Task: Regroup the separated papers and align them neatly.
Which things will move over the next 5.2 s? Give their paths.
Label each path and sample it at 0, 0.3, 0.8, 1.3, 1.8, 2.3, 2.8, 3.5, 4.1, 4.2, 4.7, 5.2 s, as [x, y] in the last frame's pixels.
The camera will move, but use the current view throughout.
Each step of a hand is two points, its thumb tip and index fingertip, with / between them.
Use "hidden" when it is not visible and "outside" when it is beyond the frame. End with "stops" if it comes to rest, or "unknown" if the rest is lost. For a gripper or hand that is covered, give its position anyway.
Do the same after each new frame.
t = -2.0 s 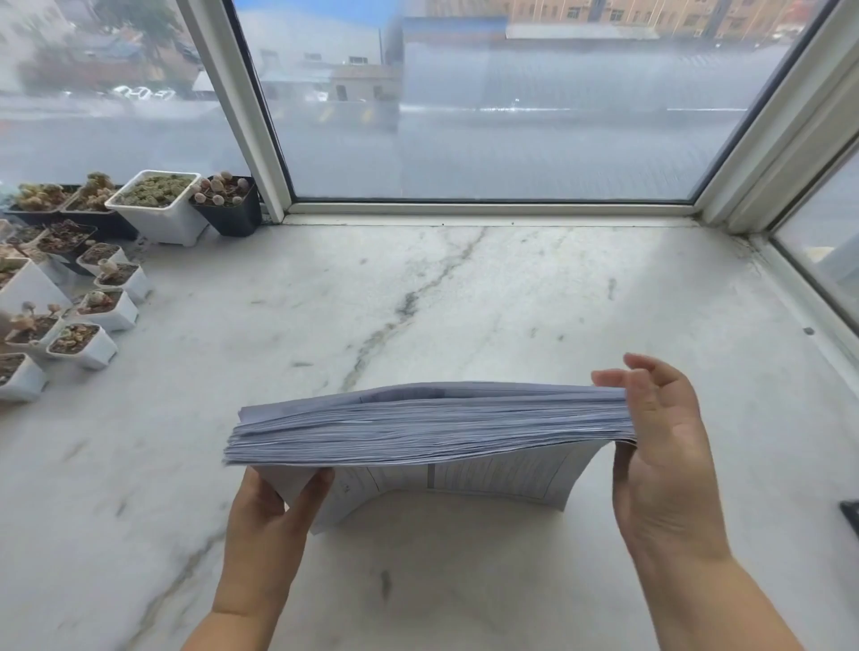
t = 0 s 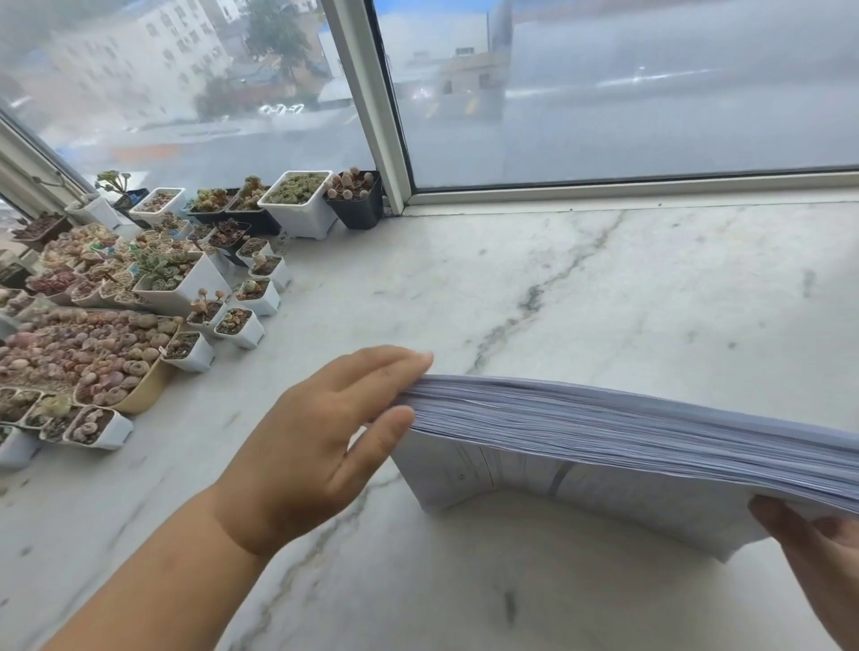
stack of printed paper forms: [591, 459] [588, 461] [592, 463] [591, 450] [576, 432] [584, 608] [467, 541] [536, 567] [543, 574] [543, 575] stops
left hand: [406, 398]/[425, 351] [428, 430]/[417, 349] [480, 470]/[438, 337] [452, 444]/[442, 413] [439, 447]/[444, 412] outside/[483, 577] outside/[411, 616] outside outside outside outside outside

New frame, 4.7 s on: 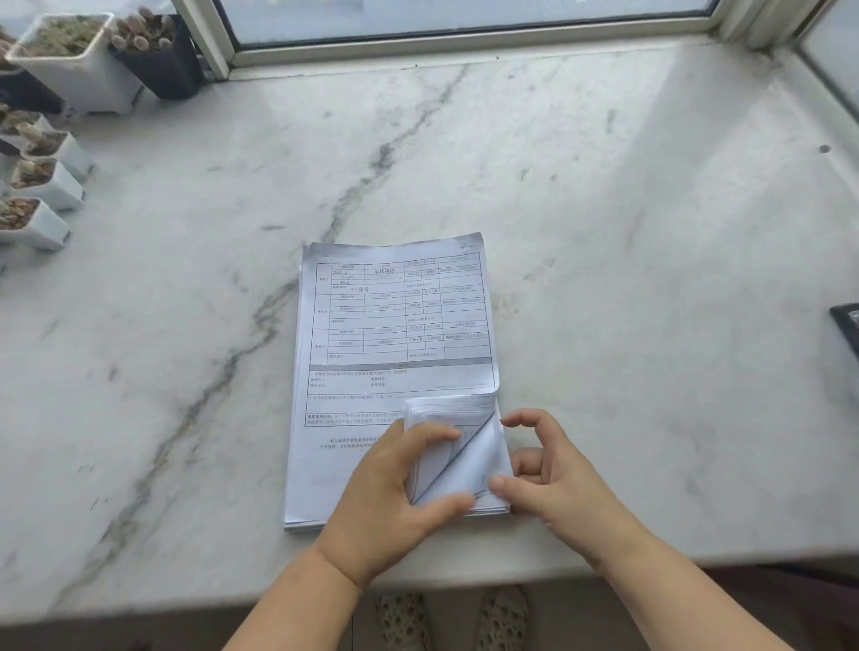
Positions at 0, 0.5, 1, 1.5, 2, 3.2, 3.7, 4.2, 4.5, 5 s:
stack of printed paper forms: [397, 372] [395, 374] [395, 372] [396, 373] [394, 371] [393, 372] [388, 373] [412, 350] [553, 258] [731, 197]
left hand: [469, 487]/[461, 434] [439, 466]/[442, 437] [422, 453]/[452, 419] [435, 454]/[447, 406] [443, 472]/[458, 433] [434, 473]/[449, 424] [417, 444]/[414, 374] [335, 394]/[255, 321] [460, 295]/[449, 268] [669, 246]/[653, 228]
right hand: [489, 485]/[497, 430] [496, 485]/[488, 447] [495, 482]/[492, 428] [491, 489]/[476, 455] [492, 478]/[498, 433] [487, 480]/[482, 448] [487, 412]/[466, 439] [494, 425]/[483, 383] [638, 315]/[614, 270] [746, 257]/[776, 225]

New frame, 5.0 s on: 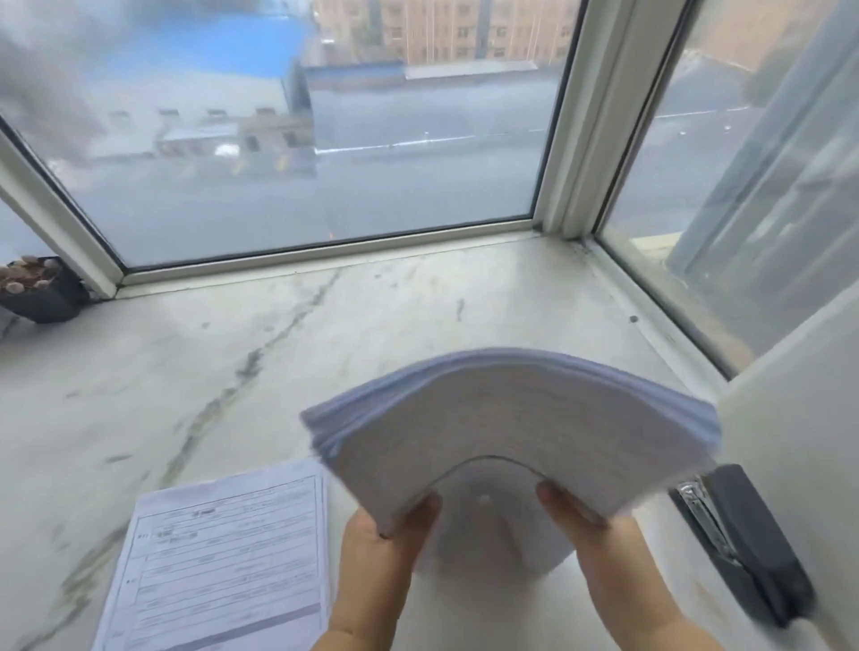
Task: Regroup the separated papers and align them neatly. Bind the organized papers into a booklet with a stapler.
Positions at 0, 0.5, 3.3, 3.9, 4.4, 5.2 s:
stack of printed paper forms: [499, 436] [520, 442] [508, 510] [511, 512] [481, 547] [431, 542]
left hand: [445, 499]/[436, 473] [450, 493]/[429, 446] [430, 548]/[406, 529] [407, 533]/[404, 507] [415, 560]/[393, 545] [355, 579]/[358, 562]
right hand: [529, 488]/[543, 458] [549, 493]/[553, 458] [650, 506]/[657, 488] [608, 548]/[599, 517] [600, 571]/[585, 550] [749, 540]/[786, 492]

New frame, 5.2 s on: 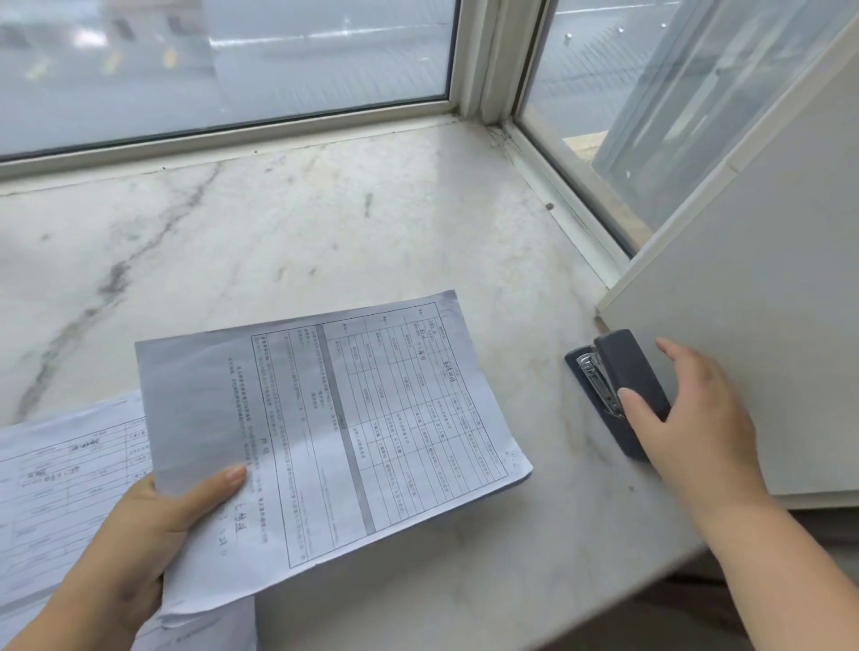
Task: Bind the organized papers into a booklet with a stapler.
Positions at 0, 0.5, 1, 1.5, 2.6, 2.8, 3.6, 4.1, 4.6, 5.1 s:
stack of printed paper forms: [333, 436] [271, 483] [280, 514] [304, 475] [315, 408] stops
black stapler: [623, 387] [526, 431] [533, 420] [533, 420] [533, 420] [533, 420] [533, 420] [519, 426] stops
left hand: [248, 481]/[251, 464] [166, 562]/[196, 502] [168, 614]/[210, 526] [224, 526]/[227, 488] [228, 463]/[242, 419] [247, 453]/[243, 416] [242, 434]/[244, 410] [258, 426]/[253, 406] stops
right hand: [629, 393]/[664, 348] [560, 449]/[530, 427] [490, 492]/[463, 512] [476, 488]/[474, 489] [491, 464]/[498, 462] [489, 456]/[500, 455] [495, 329]/[490, 334] [469, 346]/[480, 352] [467, 348]/[479, 355] [463, 351]/[479, 349]

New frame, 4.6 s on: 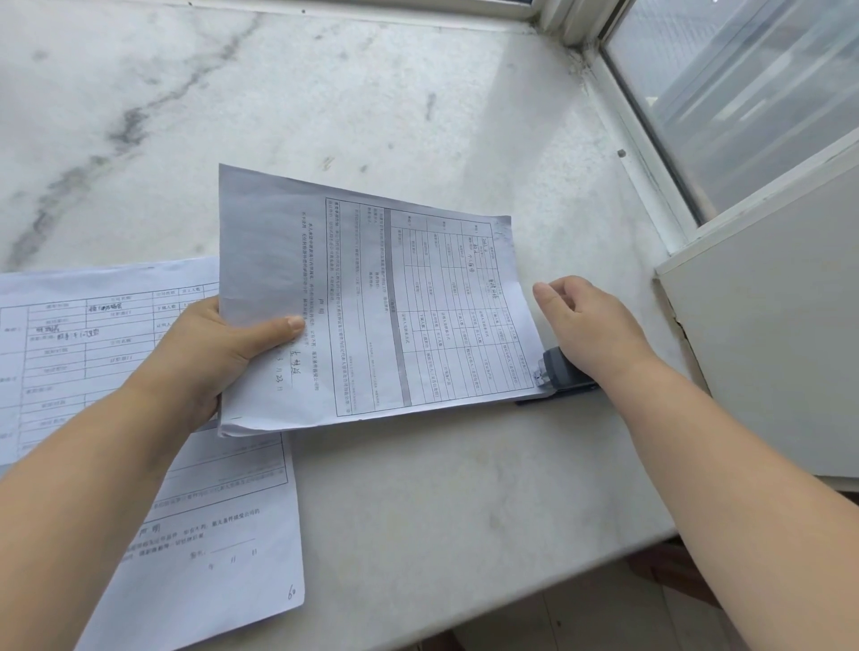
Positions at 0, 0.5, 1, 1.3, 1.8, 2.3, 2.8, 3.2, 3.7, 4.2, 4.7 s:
stack of printed paper forms: [376, 311] [377, 311] [379, 302] [383, 310] [378, 275] [466, 277] stops
stack of printed paper forms: [195, 463] [195, 463] [195, 463] [195, 463] [195, 463] [195, 463] [195, 463] [65, 491] outside outside outside
black stapler: [566, 373] [563, 375] [591, 379] [602, 379] [557, 397] [554, 405] [579, 383] stops
left hand: [302, 324]/[296, 304] [303, 325]/[297, 305] [319, 318]/[299, 313] [327, 330]/[302, 319] [290, 295]/[279, 285] [392, 275]/[349, 276] outside outside outside outside outside
right hand: [538, 281]/[541, 293] [532, 284]/[539, 288] [527, 303]/[531, 286] [525, 303]/[527, 309] [572, 385]/[581, 381] [584, 389]/[578, 383] [301, 437]/[302, 408] [231, 433]/[232, 446] [109, 436]/[106, 388] outside [30, 477]/outside

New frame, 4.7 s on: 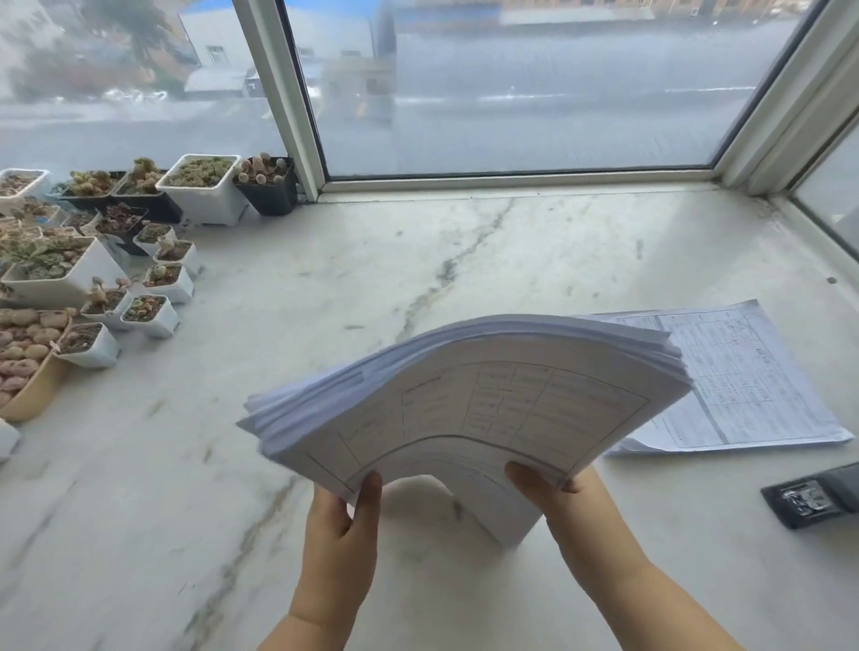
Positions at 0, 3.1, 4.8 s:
stack of printed paper forms: [463, 409] [354, 452] [424, 539]
left hand: [379, 472]/[372, 440] [284, 477]/[278, 462] unknown
right hand: [500, 465]/[492, 441] [482, 459]/[491, 416] [550, 526]/[533, 539]

